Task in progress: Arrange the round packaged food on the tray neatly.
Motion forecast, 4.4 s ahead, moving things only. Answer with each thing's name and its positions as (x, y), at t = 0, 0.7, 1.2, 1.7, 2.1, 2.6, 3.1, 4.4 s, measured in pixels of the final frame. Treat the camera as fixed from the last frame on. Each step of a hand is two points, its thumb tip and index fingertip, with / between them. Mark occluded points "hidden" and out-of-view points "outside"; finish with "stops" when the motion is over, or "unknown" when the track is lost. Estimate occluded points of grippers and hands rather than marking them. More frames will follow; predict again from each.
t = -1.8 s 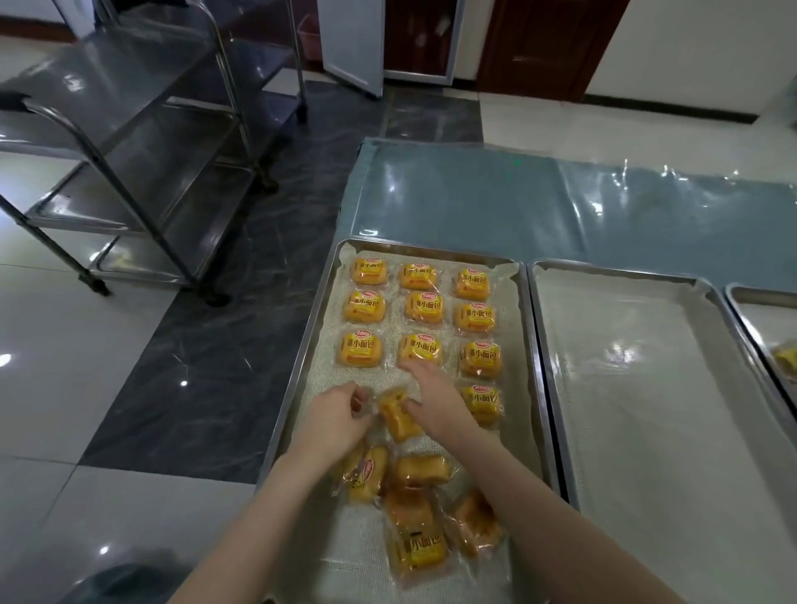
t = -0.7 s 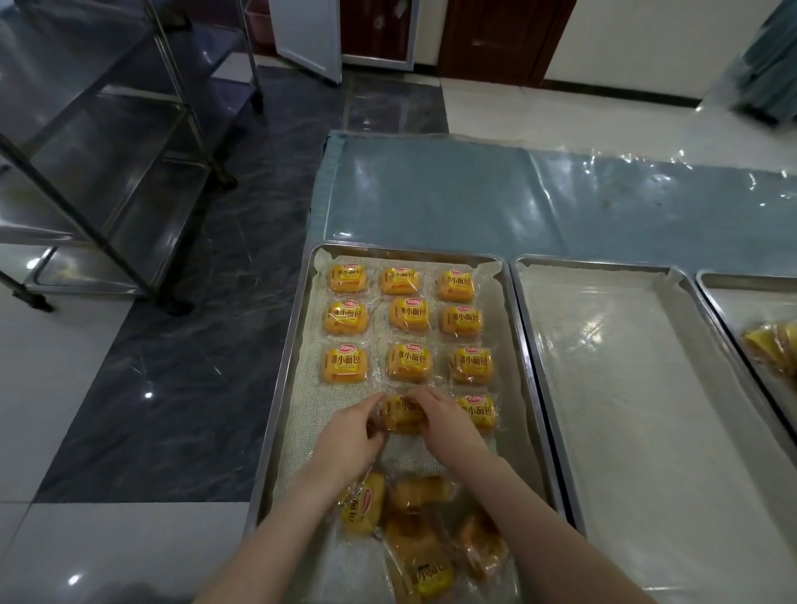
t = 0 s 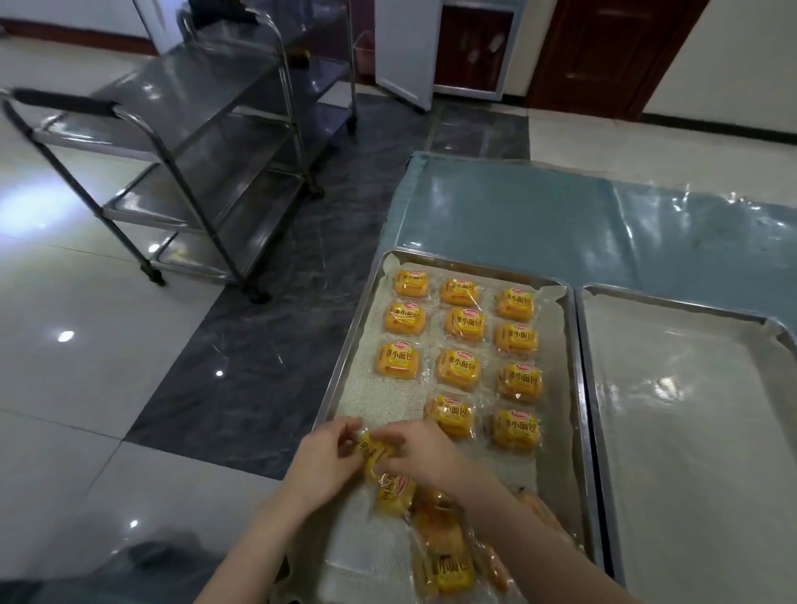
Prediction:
round bun in yellow wrapper: (375, 453) (391, 411) stops
round bun in yellow wrapper: (396, 492) (396, 492) (396, 492) (396, 492) (399, 490) (372, 461) (373, 466) (359, 461)
round bun in yellow wrapper: (436, 497) (436, 497) (436, 497) (436, 497) hidden hidden hidden (450, 467)
left hand: (365, 454)/(364, 422) (386, 423)/(391, 386) (370, 408)/(373, 379) (371, 421)/(382, 387) (396, 469)/(385, 442) (377, 466)/(353, 425) (360, 481)/(361, 441) (436, 473)/(439, 421)
right hand: (375, 467)/(369, 430) (411, 407)/(407, 375) (396, 415)/(403, 387) (411, 431)/(404, 400) (394, 461)/(388, 438) (388, 473)/(387, 426) (401, 457)/(381, 447) (451, 475)/(447, 426)

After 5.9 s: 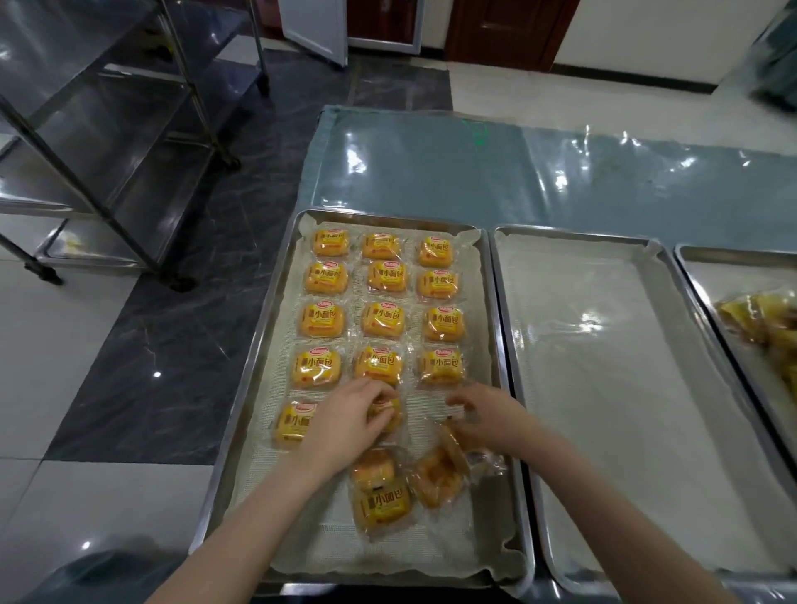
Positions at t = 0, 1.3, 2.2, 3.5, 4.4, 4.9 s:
round bun in yellow wrapper: (462, 446) (447, 410) stops
round bun in yellow wrapper: (437, 477) (437, 477) (434, 478) (462, 473) (453, 479) (448, 482)
round bun in yellow wrapper: (382, 503) (382, 503) (396, 485) hidden hidden hidden
left hand: (395, 408)/(397, 393) (428, 423)/(426, 399) (430, 500)/(411, 460) (465, 501)/(451, 453) (443, 489)/(437, 453) (439, 501)/(435, 454)
right hand: (448, 423)/(444, 404) (465, 421)/(461, 395) (445, 494)/(417, 442) (489, 476)/(472, 440) (461, 511)/(451, 465) (452, 496)/(439, 459)

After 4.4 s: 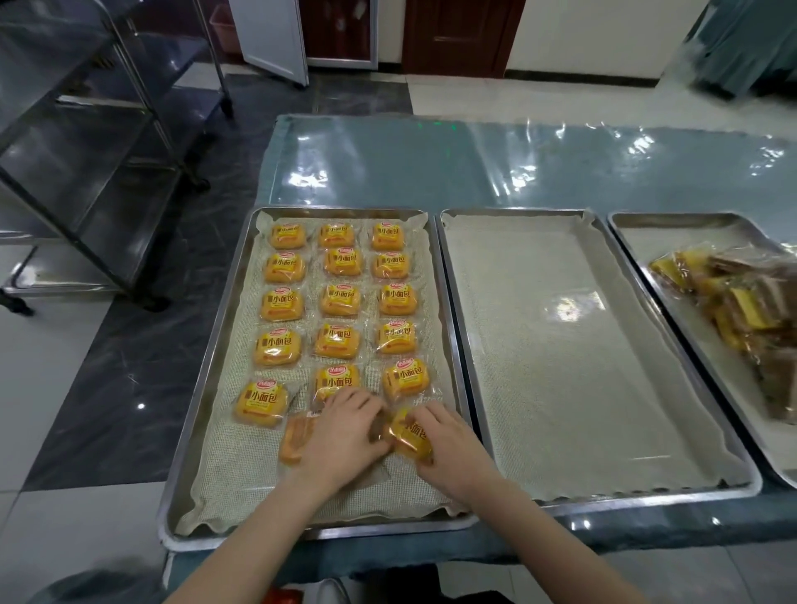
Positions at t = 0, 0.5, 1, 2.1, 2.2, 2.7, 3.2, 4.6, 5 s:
round bun in yellow wrapper: hidden hidden (344, 464) (322, 442) (322, 442) (322, 442) (314, 457) (312, 447) (312, 447)
round bun in yellow wrapper: (296, 438) (296, 438) hidden (284, 490) (282, 495) (261, 490) (241, 484) (249, 481) (249, 481)
left hand: (396, 438)/(390, 408) (393, 448)/(389, 410) (346, 495)/(340, 440) (285, 502)/(306, 452) (292, 509)/(295, 435) (256, 512)/(249, 470) (220, 480)/(233, 447) (242, 398)/(243, 378) (243, 412)/(247, 383)
right hand: (415, 458)/(404, 417) (406, 445)/(393, 414) (350, 491)/(342, 431) (298, 483)/(302, 449) (293, 498)/(303, 455) (290, 477)/(279, 454) (301, 460)/(329, 426) (284, 403)/(274, 366) (287, 398)/(273, 362)

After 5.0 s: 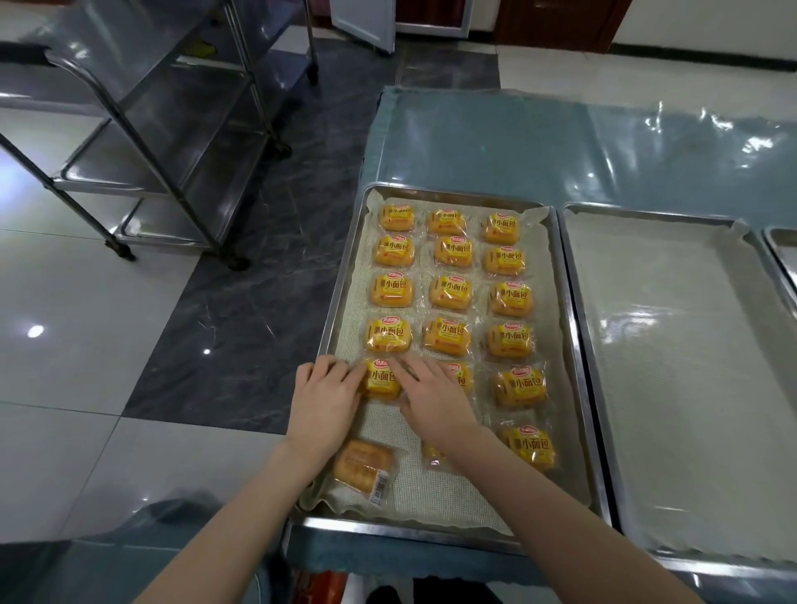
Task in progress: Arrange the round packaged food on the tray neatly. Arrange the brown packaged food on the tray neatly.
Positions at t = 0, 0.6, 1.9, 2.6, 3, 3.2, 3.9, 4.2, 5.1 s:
round bun in yellow wrapper: (529, 447) (529, 447) (529, 447) (504, 445) stops
round bun in yellow wrapper: (436, 453) (436, 453) (447, 442) (452, 440) (439, 439) stops
round bun in yellow wrapper: (362, 467) (364, 457) (385, 441) (366, 431) stops
left hand: (357, 396)/(363, 368) (348, 492)/(368, 442) (387, 474)/(404, 425) (456, 463)/(450, 429) (666, 451)/(647, 426) outside outside outside outside
right hand: (402, 390)/(390, 351) (383, 481)/(374, 449) (443, 468)/(447, 417) (497, 456)/(492, 418) (752, 480)/(737, 438) outside outside outside outside

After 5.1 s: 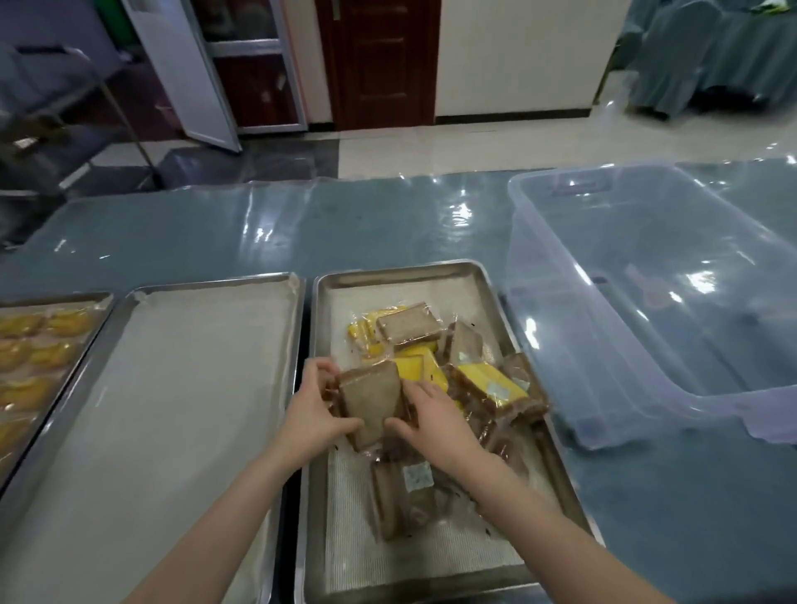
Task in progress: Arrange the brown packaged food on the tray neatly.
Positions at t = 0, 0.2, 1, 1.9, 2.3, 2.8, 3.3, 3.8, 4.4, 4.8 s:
wrapped brown bread slice: (371, 399) (339, 391) (128, 402) (169, 333) (169, 315) stops
wrapped brown bread slice: hidden (334, 438) (228, 428) (230, 431) (230, 431) (230, 431) (229, 424) (241, 321) (247, 310) (245, 311)
left hand: (364, 425)/(340, 373) (333, 421)/(296, 359) (105, 391)/(107, 375) (136, 343)/(135, 325) (143, 323)/(139, 308) (155, 360)/(156, 351) (189, 424)/(181, 410) (199, 327)/(204, 311) (218, 324)/(217, 305) (272, 327)/(279, 318)
right hand: (385, 417)/(399, 374) (353, 412)/(363, 372) (231, 406)/(212, 399) (192, 325)/(195, 319) (193, 316)/(190, 305) (218, 349)/(222, 342) (234, 402)/(240, 383) (248, 326)/(256, 309) (249, 319)/(258, 301) (326, 322)/(334, 304)

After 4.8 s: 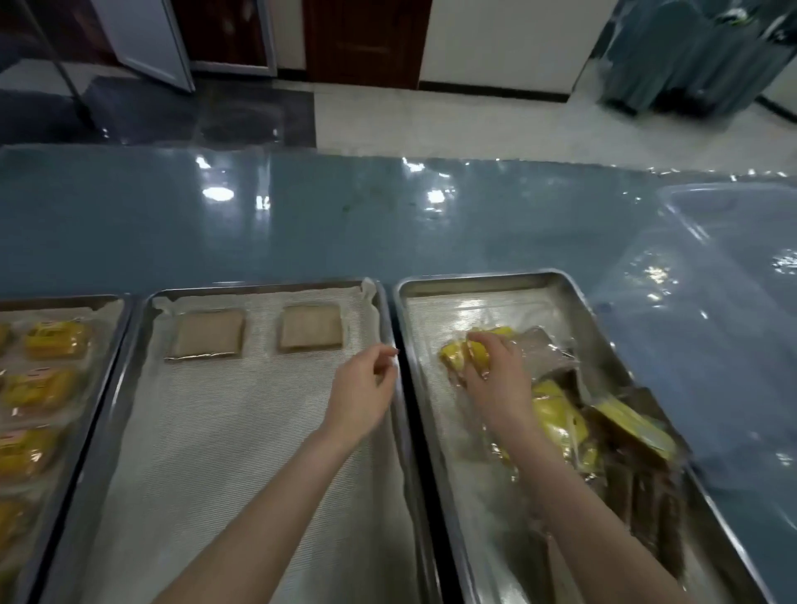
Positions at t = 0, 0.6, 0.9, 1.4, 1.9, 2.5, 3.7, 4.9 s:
wrapped brown bread slice: (543, 354) (511, 349) (466, 334) (286, 366) (202, 394) stops
wrapped brown bread slice: (574, 528) (574, 528) (574, 528) (574, 528) (574, 528) (574, 528) (602, 555) (318, 402)
left hand: (395, 365)/(398, 352) (523, 356)/(508, 340) (466, 341)/(455, 322) (250, 382)/(241, 365) (158, 422)/(153, 388) (192, 432)/(186, 402) (618, 569)/(616, 544) (282, 426)/(279, 399)
right hand: (466, 360)/(468, 335) (529, 377)/(540, 355) (503, 358)/(509, 331) (310, 390)/(322, 352) (217, 404)/(231, 376) (258, 412)/(265, 378) (643, 557)/(612, 492) (350, 419)/(351, 390)

